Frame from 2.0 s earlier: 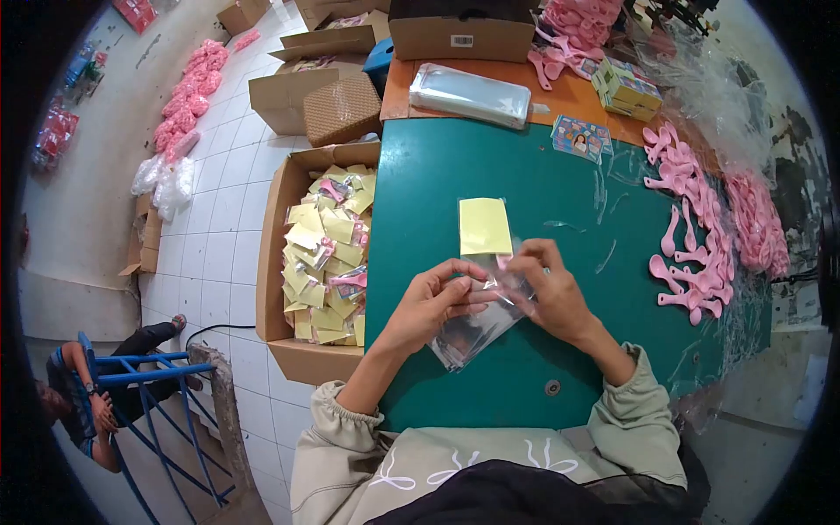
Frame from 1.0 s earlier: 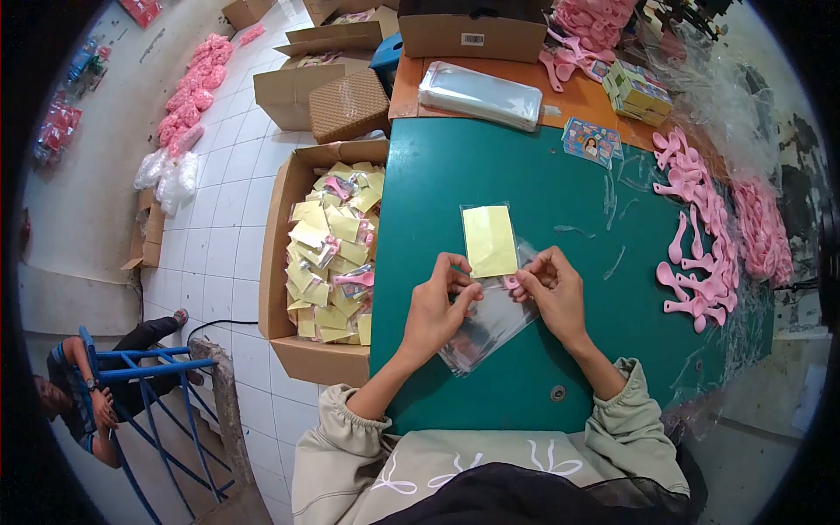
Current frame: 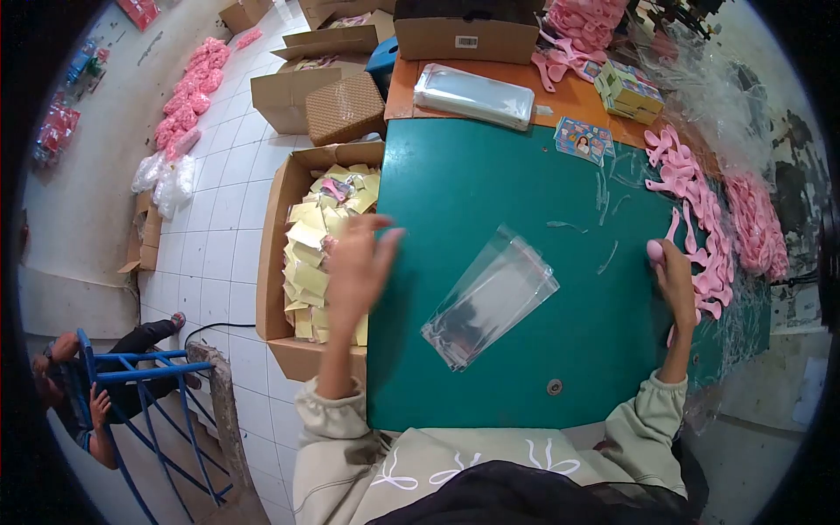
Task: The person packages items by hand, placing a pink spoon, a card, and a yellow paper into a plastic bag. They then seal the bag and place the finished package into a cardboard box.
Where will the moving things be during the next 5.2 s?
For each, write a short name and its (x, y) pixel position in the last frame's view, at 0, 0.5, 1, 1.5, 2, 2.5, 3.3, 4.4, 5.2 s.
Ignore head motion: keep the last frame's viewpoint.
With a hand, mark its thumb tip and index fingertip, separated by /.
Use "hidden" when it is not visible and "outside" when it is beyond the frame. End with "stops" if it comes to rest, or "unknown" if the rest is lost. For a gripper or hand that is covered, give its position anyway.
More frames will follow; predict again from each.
pink plastic spoon: (659, 259) (557, 207) (548, 220) (552, 220) (543, 229) (543, 227) (535, 238) (465, 285) (475, 287)
clear plastic bag: (480, 289) (484, 262) (484, 265) (487, 277) (483, 277) (483, 277) (484, 276) (483, 259) (495, 268)
picture card with yellow back: hidden hidden hidden hidden hidden hidden (582, 130) (582, 130) (545, 249)
left hand: (398, 234)/(383, 224) (491, 248)/(479, 245) (488, 239)/(483, 213) (502, 264)/(497, 241) (503, 266)/(498, 239) (499, 267)/(492, 232) (504, 270)/(502, 244) (474, 225)/(502, 238) (492, 245)/(504, 250)
right hand: (658, 257)/(658, 244) (582, 222)/(570, 199) (571, 212)/(564, 207) (578, 201)/(595, 187) (569, 208)/(585, 194) (573, 210)/(591, 198) (563, 215)/(580, 204) (552, 166)/(543, 167) (562, 227)/(550, 214)

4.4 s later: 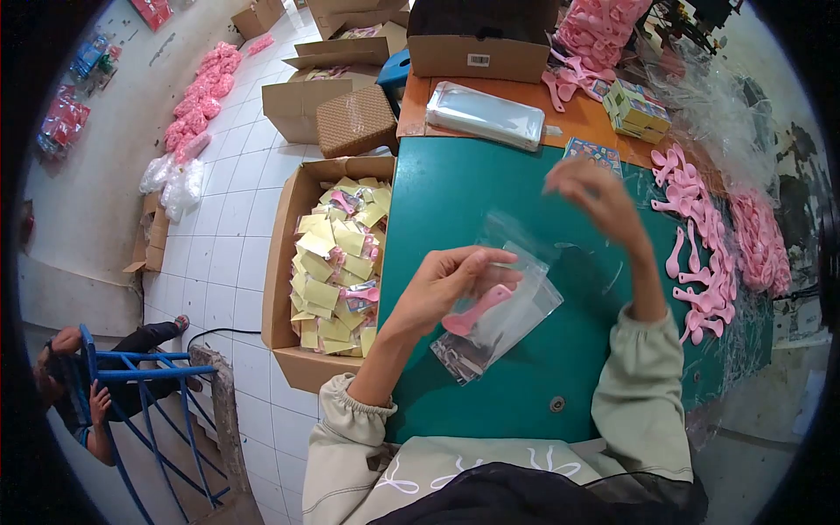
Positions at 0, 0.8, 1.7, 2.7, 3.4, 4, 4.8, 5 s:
pink plastic spoon: (476, 310) (483, 311) (497, 330) (505, 262) (505, 275) (505, 286) (516, 286) (514, 289)
clear plastic bag: (492, 282) (504, 290) (515, 315) (492, 253) stops
picture card with yellow back: (595, 155) (554, 275) (528, 314) (495, 226) (493, 231) (490, 249) (497, 252) (497, 252)
left hand: (485, 249)/(512, 262) (502, 268)/(512, 272) (514, 303)/(512, 250) (472, 300)/(465, 260) (470, 296)/(467, 261) (480, 301)/(494, 286) (484, 307)/(482, 301) (481, 300)/(475, 294)
right hand: (561, 192)/(553, 191) (570, 253)/(559, 240) (529, 310)/(534, 292) (501, 315)/(499, 296) (484, 318)/(488, 307) (630, 258)/(631, 256) (523, 298)/(532, 285) (522, 289)/(530, 284)

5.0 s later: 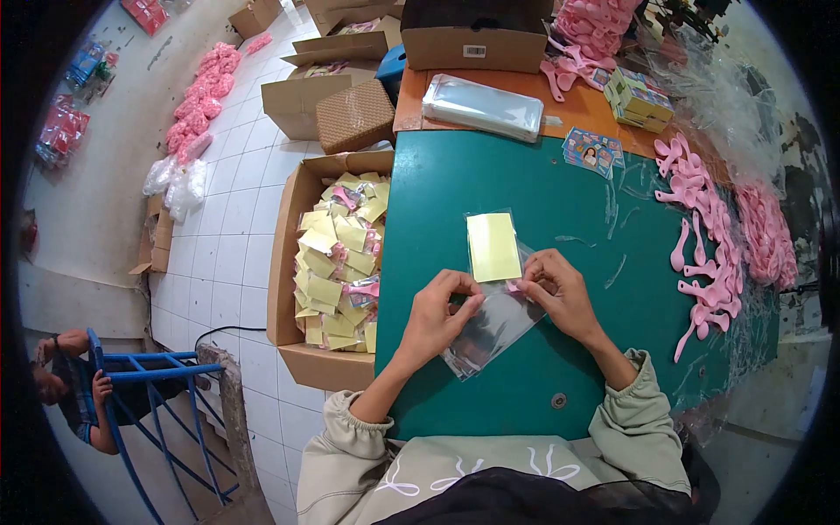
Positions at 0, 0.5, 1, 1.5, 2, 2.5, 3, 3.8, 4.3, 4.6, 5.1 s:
clear plastic bag: (493, 253) (494, 252) (489, 256) (322, 256) (352, 268) stops
picture card with yellow back: (493, 247) (492, 247) (489, 251) (321, 253) (352, 267) stops
pink plastic spoon: (680, 245) (680, 245) (680, 245) (680, 245) (651, 272) (663, 255) (619, 210) stops
pink plastic spoon: hidden hidden hidden hidden hidden hidden hidden (563, 256) (560, 246) (542, 261) (524, 284)
clear plastic bag: hidden hidden hidden (492, 299) (501, 281) (493, 293) (490, 292) (477, 290) (484, 295) (492, 297) (498, 290)
left hand: (479, 296)/(473, 290) (481, 287)/(469, 276) (476, 295)/(470, 258) (316, 281)/(306, 266) (496, 282)/(493, 254) (490, 285)/(488, 268) (491, 281)/(491, 270) (487, 286)/(478, 275) (497, 287)/(492, 265) (496, 287)/(493, 265) (497, 284)/(510, 292)
right hand: (521, 284)/(529, 279) (522, 273)/(528, 271) (530, 283)/(527, 257) (676, 286)/(698, 272) (657, 265)/(668, 246) (673, 274)/(677, 258) (710, 218)/(709, 201) (586, 238)/(592, 228) (594, 229)/(606, 217) (577, 240)/(588, 230) (563, 262)/(563, 251)

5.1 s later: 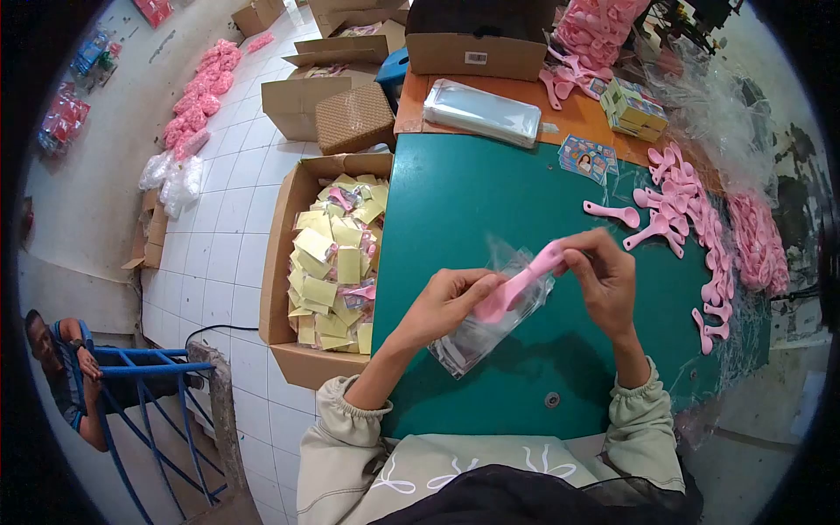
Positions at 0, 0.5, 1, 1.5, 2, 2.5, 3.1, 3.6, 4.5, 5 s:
pink plastic spoon: (521, 281) (478, 291) (474, 301) (480, 301) (488, 336) (505, 306) hidden hidden (505, 276) (511, 296)
clear plastic bag: (492, 291) (475, 268) (479, 274) (488, 276) (504, 312) (517, 292) (486, 262) (485, 261) (487, 253) (493, 267)
picture card with yellow back: (587, 156) (587, 156) (586, 149) (571, 236) (521, 314) (519, 286) (483, 240) (483, 241) (485, 240) (494, 255)
left hand: (494, 281)/(506, 290) (455, 260)/(483, 267) (472, 260)/(497, 263) (491, 254)/(511, 264) (513, 301)/(520, 265) (467, 306)/(465, 252) (459, 298)/(452, 266) (458, 312)/(452, 275) (479, 299)/(493, 285) (474, 317)/(473, 304)
right hand: (559, 259)/(559, 249) (673, 172)/(683, 169) (601, 164)/(604, 149) (587, 233)/(581, 200) (528, 303)/(533, 282) (549, 293)/(560, 288) (507, 317)/(500, 289) (479, 332)/(480, 318) (559, 276)/(558, 249) (518, 306)/(521, 296)

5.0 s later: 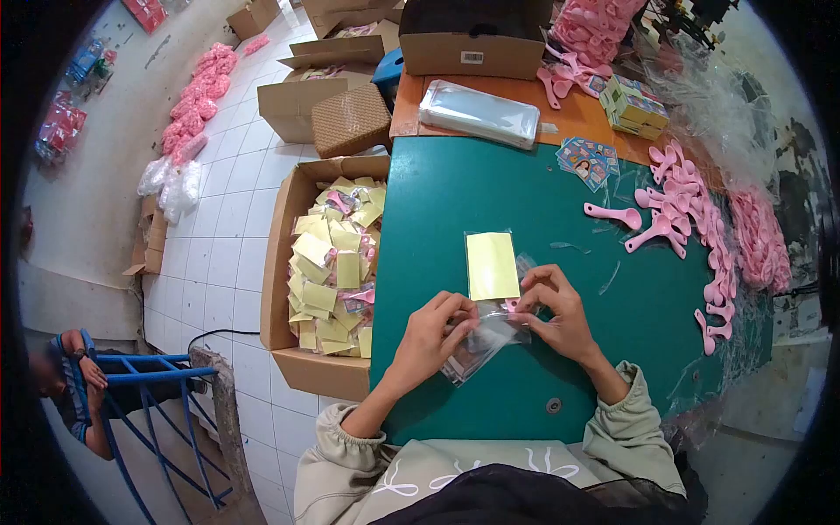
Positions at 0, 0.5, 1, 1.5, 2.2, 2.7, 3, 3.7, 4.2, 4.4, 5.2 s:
pink plastic spoon: (613, 214) (613, 214) (613, 214) (608, 212) (634, 211) (562, 265) (571, 251) (537, 278) (459, 290) (462, 291) (494, 315)
pink plastic spoon: (511, 304) (512, 305) (512, 307) (376, 270) (300, 256) stops
clear plastic bag: (492, 273) (493, 270) (490, 271) (345, 241) (310, 260) stops
picture card with yellow back: (492, 265) (493, 265) (491, 266) (341, 237) (311, 256) stops
clear plastic bag: hidden hidden hidden (492, 317) (500, 300) (484, 271) (492, 290) (506, 290) (481, 249) (485, 249) (508, 299)
picture card with yellow back: hidden hidden hidden hidden hidden hidden hidden (588, 159) (584, 157) (586, 154) (549, 289)
left hand: (473, 326)/(473, 313) (479, 315)/(473, 309) (477, 306)/(471, 297) (340, 284)/(325, 256) (497, 288)/(493, 272) (486, 271)/(480, 254) (506, 285)/(500, 267) (505, 284)/(514, 280) (452, 246)/(483, 250) (458, 245)/(485, 250) (508, 288)/(515, 287)
right hand: (518, 314)/(521, 304) (519, 302)/(518, 301) (518, 296)/(527, 289) (605, 216)/(601, 200) (661, 205)/(671, 195) (580, 248)/(593, 240) (603, 229)/(616, 225) (565, 256)/(581, 244) (594, 170)/(600, 155) (603, 171)/(605, 157) (557, 286)/(563, 257)

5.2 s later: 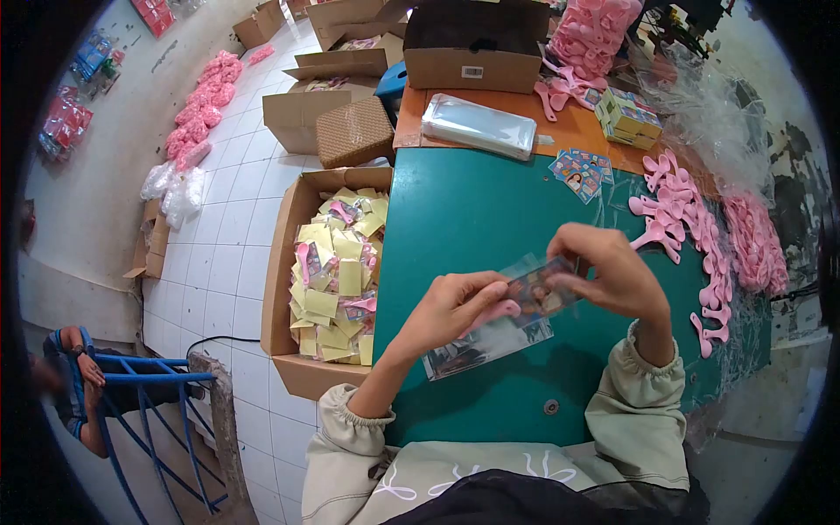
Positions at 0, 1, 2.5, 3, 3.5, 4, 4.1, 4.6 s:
pink plastic spoon: (492, 314) (523, 291) (505, 303) (519, 300) (517, 306) (512, 306) (511, 306) (376, 280)
clear plastic bag: (505, 299) (526, 282) (490, 277) (497, 277) (491, 277) (489, 275) (489, 276) (353, 253)
picture card with yellow back: (543, 287) (519, 274) (489, 266) (493, 266) (490, 271) (489, 270) (489, 270) (350, 247)
left hand: (505, 288)/(512, 288) (475, 290)/(458, 240) (482, 321)/(486, 300) (485, 328)/(490, 307) (485, 320)/(478, 316) (478, 311)/(468, 299) (478, 313)/(471, 299) (346, 290)/(331, 257)
right hand: (551, 284)/(556, 257) (554, 278)/(556, 269) (635, 219)/(636, 219) (523, 317)/(524, 303) (526, 303)/(528, 301) (520, 300)/(523, 292) (519, 301)/(520, 289) (644, 247)/(635, 235)

